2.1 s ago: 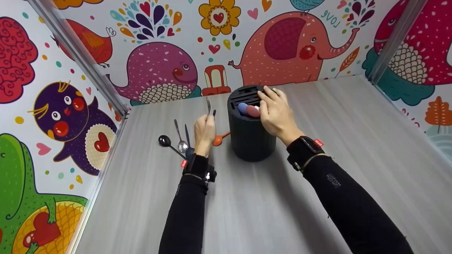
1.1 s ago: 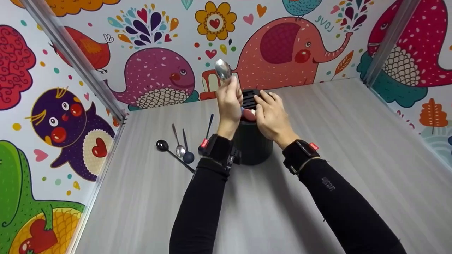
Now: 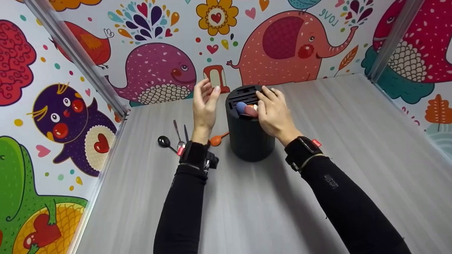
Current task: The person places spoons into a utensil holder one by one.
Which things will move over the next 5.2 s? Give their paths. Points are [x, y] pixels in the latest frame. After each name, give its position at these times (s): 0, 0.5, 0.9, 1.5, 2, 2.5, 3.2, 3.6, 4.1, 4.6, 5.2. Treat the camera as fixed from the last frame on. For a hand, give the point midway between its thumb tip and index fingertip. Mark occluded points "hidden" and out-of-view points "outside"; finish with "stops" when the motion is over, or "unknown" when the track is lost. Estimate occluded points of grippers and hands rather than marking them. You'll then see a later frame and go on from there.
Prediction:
matte dark navy spoon: [186, 137] [186, 137] [186, 137] [195, 145] [204, 150] [199, 129] [199, 77] [223, 81] [230, 97] [236, 108] [236, 108]
left hand: [212, 87] [197, 103] [187, 125] [195, 150] [201, 152] [204, 135] [215, 83] [234, 84] [246, 83] [228, 82] [211, 113]

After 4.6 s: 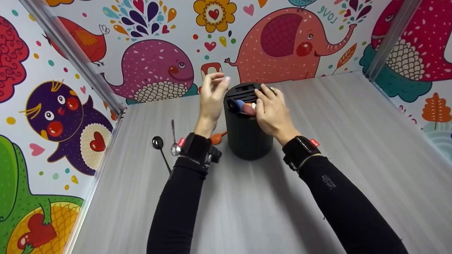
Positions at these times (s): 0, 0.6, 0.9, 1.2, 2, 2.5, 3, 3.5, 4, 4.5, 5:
shiny blue metal spoon: [206, 125] [206, 125] [206, 125] [206, 125] [207, 130] [207, 144] [204, 150] [207, 154] [200, 149] [191, 110] [197, 71]
left hand: [226, 80] [209, 111] [205, 132] [211, 136] [211, 149] [209, 145] [208, 153] [213, 158] [212, 150] [198, 111] [207, 71]

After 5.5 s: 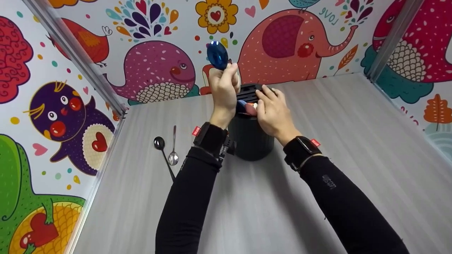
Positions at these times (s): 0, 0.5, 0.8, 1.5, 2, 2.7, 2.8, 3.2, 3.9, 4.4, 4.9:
shiny blue metal spoon: [224, 71] [227, 87] [228, 91] [228, 100] stops
glossy black spoon: [166, 159] [166, 159] [166, 159] [166, 159] [166, 159] [166, 159] [166, 159] [162, 160] [158, 154] [173, 119] [189, 88]
left hand: [232, 76] [239, 84] [236, 78] [215, 85] [190, 105] [155, 138] [158, 143] [162, 155] [159, 156] [177, 120] [194, 91]
right hand: [258, 99] [259, 98] [259, 97] [262, 95] [265, 97] [268, 101] stops

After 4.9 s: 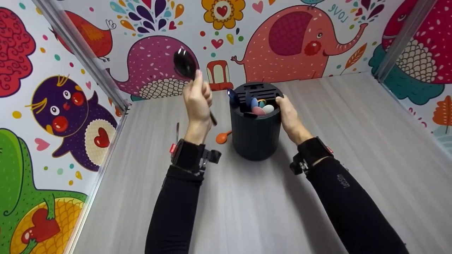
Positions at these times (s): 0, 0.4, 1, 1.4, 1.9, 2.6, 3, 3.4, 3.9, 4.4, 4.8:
glossy black spoon: [196, 85] [213, 71] [236, 85] [241, 89] stops
silver spoon: [177, 134] [177, 134] [177, 134] [177, 134] [177, 134] [177, 134] [181, 142] [186, 144] [187, 148] [199, 131] [211, 97]
left hand: [200, 88] [217, 76] [248, 82] [240, 69] [212, 88] [181, 141] [180, 149] [186, 150] [192, 151] [199, 138] [212, 106]

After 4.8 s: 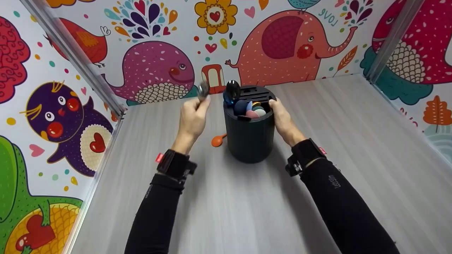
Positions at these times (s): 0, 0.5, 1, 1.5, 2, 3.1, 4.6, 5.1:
silver spoon: [201, 101] [222, 68] [234, 87] [231, 106] stops
orange plastic spoon: [223, 137] [223, 137] [223, 137] [223, 137] [223, 137] [223, 134] [223, 150] [196, 113]
left hand: [205, 109] [229, 77] [248, 89] [240, 74] [216, 75] [222, 144] [223, 156] [205, 118]

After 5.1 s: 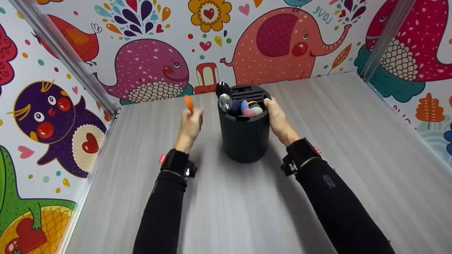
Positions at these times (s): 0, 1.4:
orange plastic spoon: [191, 112] [236, 105]
left hand: [200, 117] [240, 61]

